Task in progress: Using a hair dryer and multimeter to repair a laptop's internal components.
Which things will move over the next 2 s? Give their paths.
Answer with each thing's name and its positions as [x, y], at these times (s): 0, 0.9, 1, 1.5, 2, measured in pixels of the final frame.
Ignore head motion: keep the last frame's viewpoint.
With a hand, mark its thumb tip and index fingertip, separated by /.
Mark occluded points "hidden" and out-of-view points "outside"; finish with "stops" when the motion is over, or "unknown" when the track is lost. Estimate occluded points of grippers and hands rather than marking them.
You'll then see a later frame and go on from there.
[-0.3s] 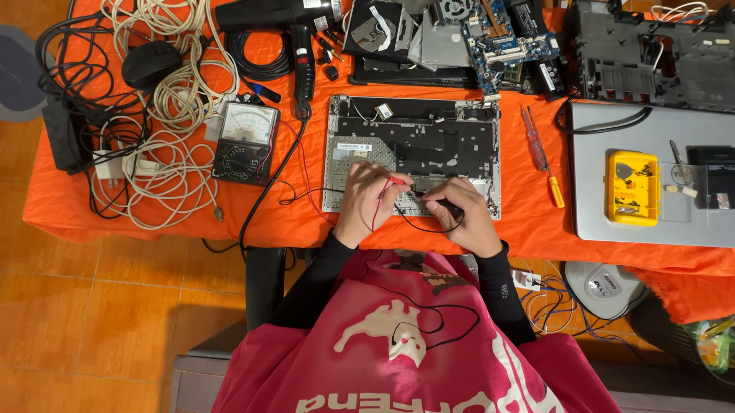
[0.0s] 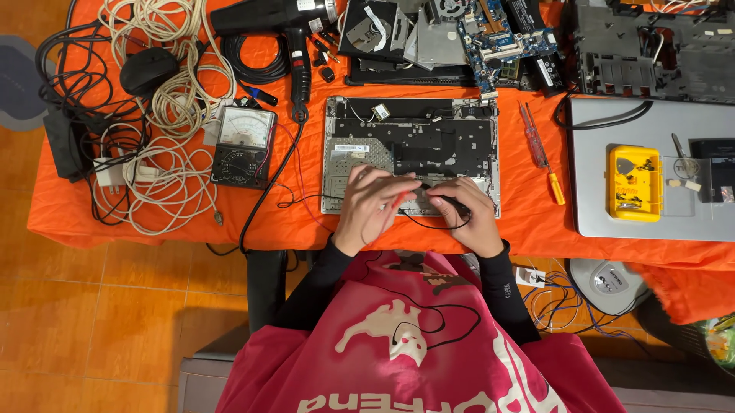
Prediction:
red multimeter probe: [399, 200] [302, 176] [207, 155] [103, 115] [178, 147]
black multimeter probe: [443, 197] [299, 172] [211, 143] [101, 113] [172, 123]
left hand: [408, 195]/[416, 184] [316, 163]/[318, 154] [214, 127]/[207, 116] [114, 111]/[110, 106] [157, 172]/[139, 134]
right hand: [431, 200]/[433, 192] [433, 209]/[439, 173] [438, 210]/[444, 178] [468, 194]/[468, 174] [485, 189]/[484, 175]

